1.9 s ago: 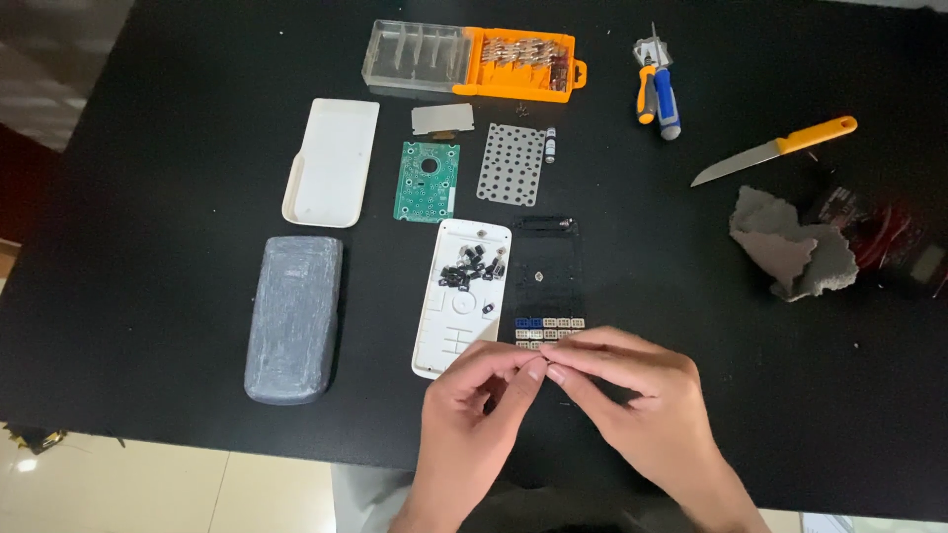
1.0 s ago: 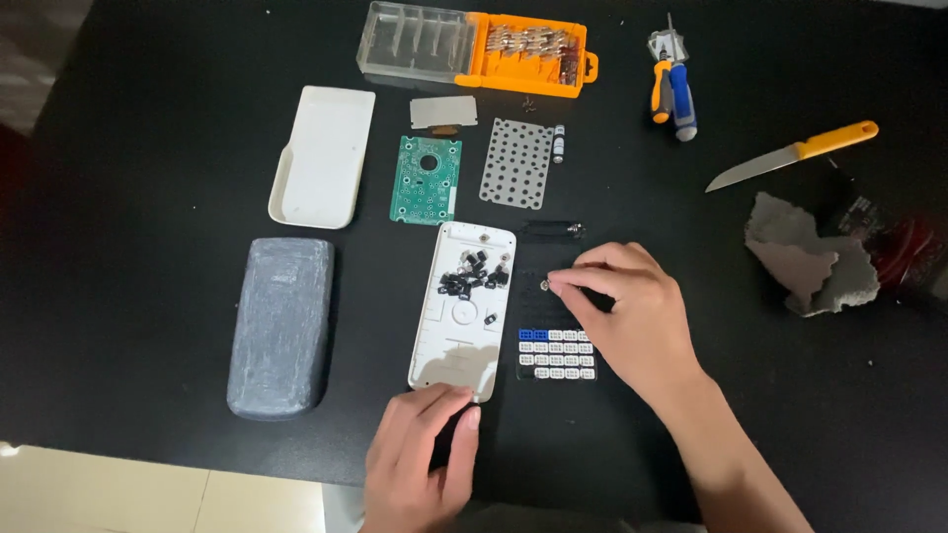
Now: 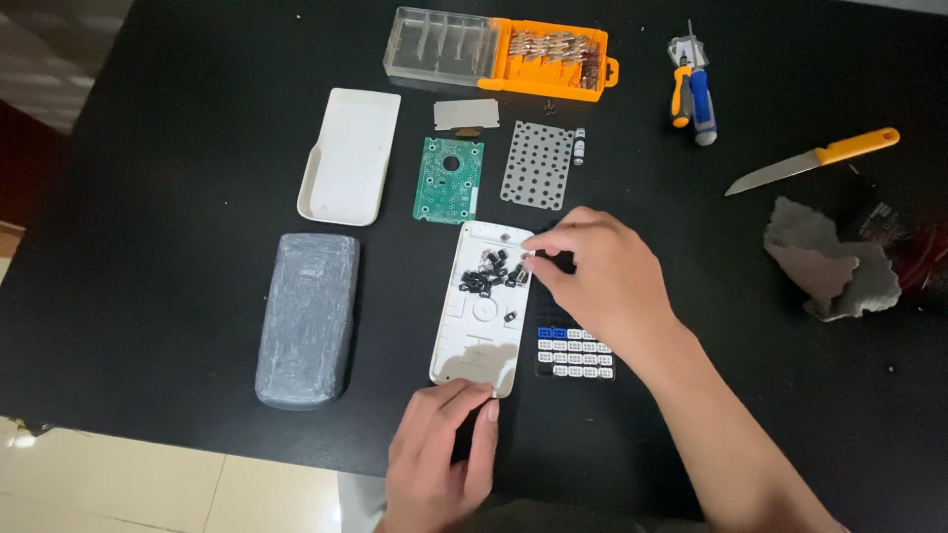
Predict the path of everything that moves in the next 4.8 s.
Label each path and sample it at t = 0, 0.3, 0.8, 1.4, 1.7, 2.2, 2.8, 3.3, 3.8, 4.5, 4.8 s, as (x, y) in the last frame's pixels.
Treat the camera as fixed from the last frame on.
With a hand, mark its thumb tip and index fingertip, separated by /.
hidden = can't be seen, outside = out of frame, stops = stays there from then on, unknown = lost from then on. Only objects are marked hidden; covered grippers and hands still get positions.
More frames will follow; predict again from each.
small square gray key: (524, 256) (517, 258) (609, 272) (592, 280) stops
left hand: (491, 410)/(486, 391) (490, 413)/(486, 394) (493, 411)/(486, 394) (497, 411)/(489, 393) (496, 408)/(494, 393) (497, 407)/(495, 394) (592, 284)/(589, 284) (588, 280)/(584, 284) (586, 275)/(579, 276) (571, 277)/(574, 274) (559, 258)/(561, 268)
right hand: (530, 261)/(523, 247) (520, 262)/(517, 254) (616, 277)/(611, 268) (598, 289)/(591, 272) (605, 282)/(600, 267) (595, 283)/(595, 269) (616, 302)/(620, 261) stops

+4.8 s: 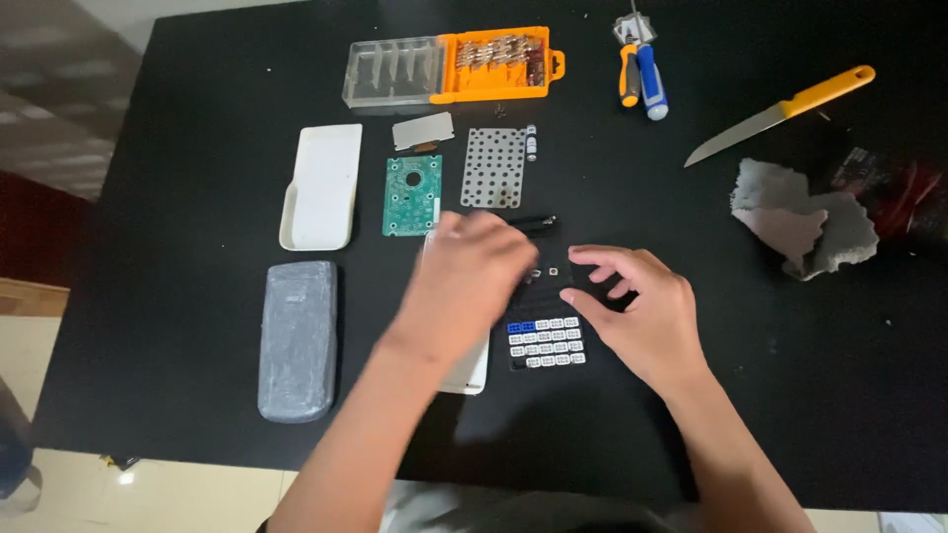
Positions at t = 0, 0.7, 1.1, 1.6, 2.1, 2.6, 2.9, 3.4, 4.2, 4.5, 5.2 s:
small square gray key: hidden hidden hidden hidden (585, 367) (572, 272) (563, 269) (563, 271) hidden hidden (561, 270)
left hand: (516, 256)/(520, 266) (472, 296)/(468, 299) (469, 294)/(470, 294) (533, 317)/(521, 317) (572, 370)/(578, 362) (557, 396)/(563, 388) (561, 399)/(564, 386) (556, 399)/(562, 385) (554, 397)/(560, 387) (553, 399)/(559, 385) (449, 286)/(456, 271)
right hand: (576, 290)/(573, 256) (580, 285)/(577, 259) (583, 283)/(580, 260) (572, 312)/(569, 285) (591, 374)/(588, 351) (570, 272)/(574, 263) (567, 274)/(573, 261) (563, 268)/(571, 254) (559, 276)/(570, 253) (553, 276)/(567, 252) (565, 247)/(582, 240)

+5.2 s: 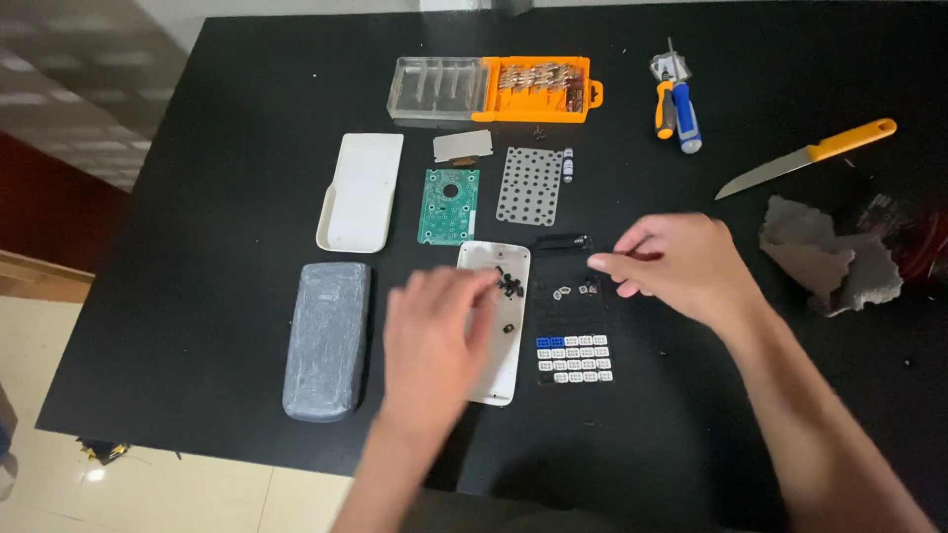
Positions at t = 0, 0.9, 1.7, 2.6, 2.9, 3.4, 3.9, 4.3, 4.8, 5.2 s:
left hand: (487, 296)/(495, 282) (482, 276)/(473, 284) (474, 276)/(473, 277) (472, 265)/(463, 271) (469, 265)/(460, 269) (476, 270)/(470, 273) (469, 264)/(467, 271) (477, 264)/(467, 266) (466, 272)/(469, 276) (465, 282)/(462, 288)
right hand: (600, 267)/(614, 261) (645, 278)/(650, 284) stops

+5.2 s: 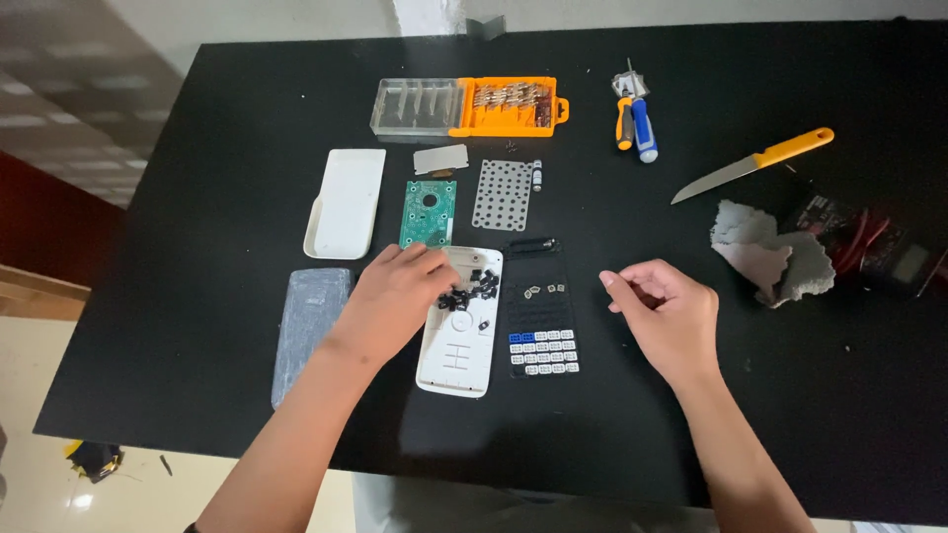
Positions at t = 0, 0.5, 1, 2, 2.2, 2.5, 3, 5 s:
small silver arrow key: hidden hidden (565, 353) (524, 299) (521, 300) hidden hidden (524, 302)
left hand: (444, 283)/(441, 289) (486, 291)/(487, 294) (561, 361)/(559, 353) (529, 392)/(528, 373) (530, 395)/(527, 375) (529, 393)/(528, 376) (532, 396)/(533, 377) (532, 397)/(535, 386)
right hand: (607, 276)/(611, 282) (610, 282)/(613, 286) (579, 361)/(567, 346) (538, 302)/(534, 301) (530, 299)/(537, 301) (525, 299)/(542, 297) (524, 295)/(544, 297) unknown

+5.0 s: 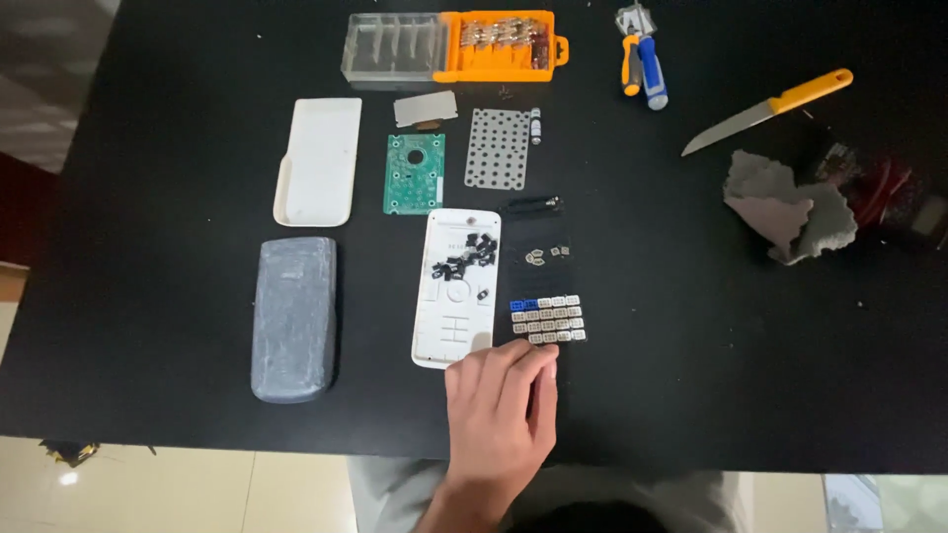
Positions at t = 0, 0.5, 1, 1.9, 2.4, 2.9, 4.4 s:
left hand: (549, 365)/(553, 353) (551, 364)/(552, 349) (546, 365)/(549, 353) (464, 266)/(459, 253) (462, 265)/(455, 255) (468, 268)/(463, 255) (563, 357)/(561, 342)

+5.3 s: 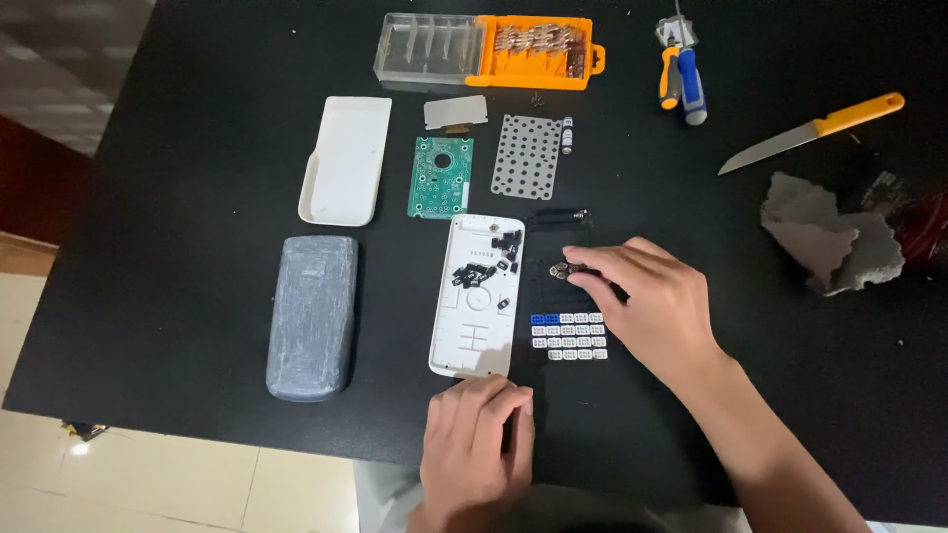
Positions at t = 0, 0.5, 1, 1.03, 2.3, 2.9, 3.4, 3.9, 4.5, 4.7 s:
left hand: (525, 402)/(523, 395) (524, 400)/(525, 393) (519, 400)/(525, 395) (519, 401)/(524, 395) (564, 260)/(558, 264) (569, 264)/(557, 270) (567, 264)/(563, 263) (570, 262)/(567, 263) (565, 262)/(564, 261) (560, 263)/(562, 264)
right hand: (573, 273)/(571, 253) (583, 265)/(582, 241) (604, 248)/(615, 217) (602, 250)/(612, 218) (603, 267)/(600, 240) (603, 261)/(604, 240) (600, 260)/(605, 236) (596, 265)/(606, 227) (614, 254)/(615, 232) (597, 261)/(599, 241)

